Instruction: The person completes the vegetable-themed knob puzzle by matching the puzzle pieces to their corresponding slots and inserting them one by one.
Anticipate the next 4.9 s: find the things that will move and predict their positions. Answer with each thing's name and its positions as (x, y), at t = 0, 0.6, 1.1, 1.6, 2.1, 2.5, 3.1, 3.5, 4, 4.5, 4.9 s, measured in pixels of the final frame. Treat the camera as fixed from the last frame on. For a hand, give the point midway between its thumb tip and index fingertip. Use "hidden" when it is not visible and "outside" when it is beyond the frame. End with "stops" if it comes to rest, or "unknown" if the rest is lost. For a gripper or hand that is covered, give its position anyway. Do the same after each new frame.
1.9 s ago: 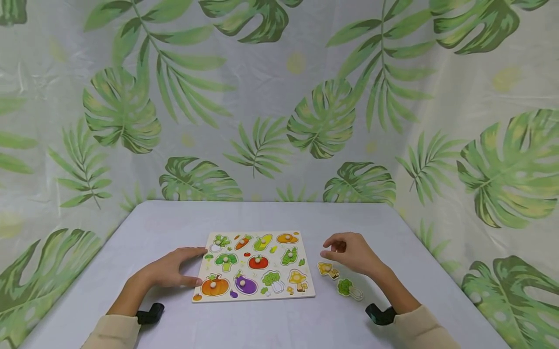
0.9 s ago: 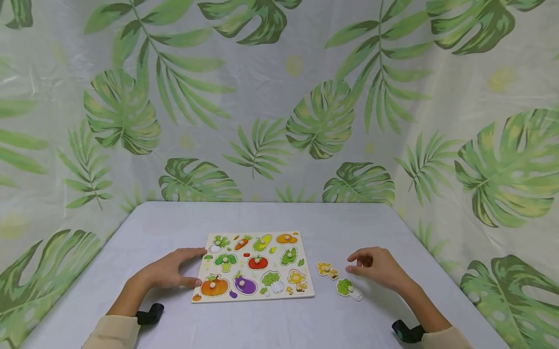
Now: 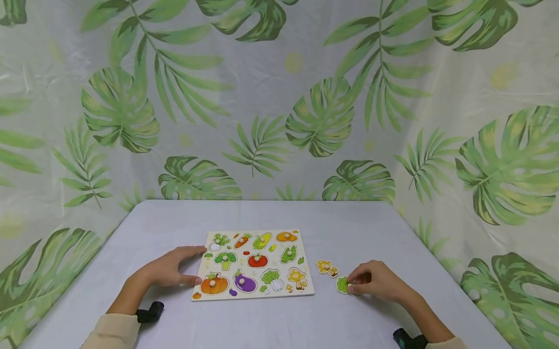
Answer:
green and white cabbage puzzle piece: (348, 287) (349, 285) (348, 273) (341, 263) (331, 258) (321, 254) (309, 253) (301, 255) (290, 258) (285, 263) (278, 271)
right hand: (350, 284) (352, 282) (351, 272) (343, 261) (333, 259) (323, 255) (311, 254) (303, 257) (293, 260) (288, 265) (279, 272)

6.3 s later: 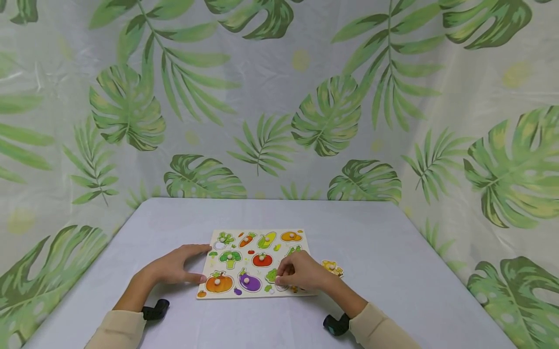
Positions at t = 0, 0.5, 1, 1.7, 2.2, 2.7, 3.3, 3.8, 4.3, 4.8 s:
right hand: (281, 280) (281, 279) (286, 269) (302, 260) (311, 257) (324, 255) (333, 254) (338, 257) (338, 266) (334, 267)

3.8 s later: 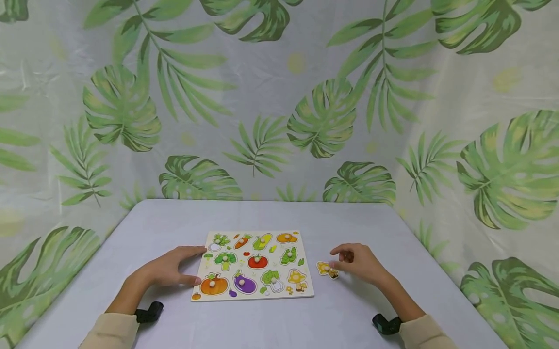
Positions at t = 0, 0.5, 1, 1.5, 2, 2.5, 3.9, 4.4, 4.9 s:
yellow mushroom puzzle piece: (328, 269) (328, 269) (327, 269) (327, 269) (330, 268) (331, 265) (309, 264) (301, 267) (296, 274)
right hand: (334, 258) (333, 268) (329, 268) (330, 268) (333, 265) (333, 264) (311, 264) (304, 269) (298, 273)

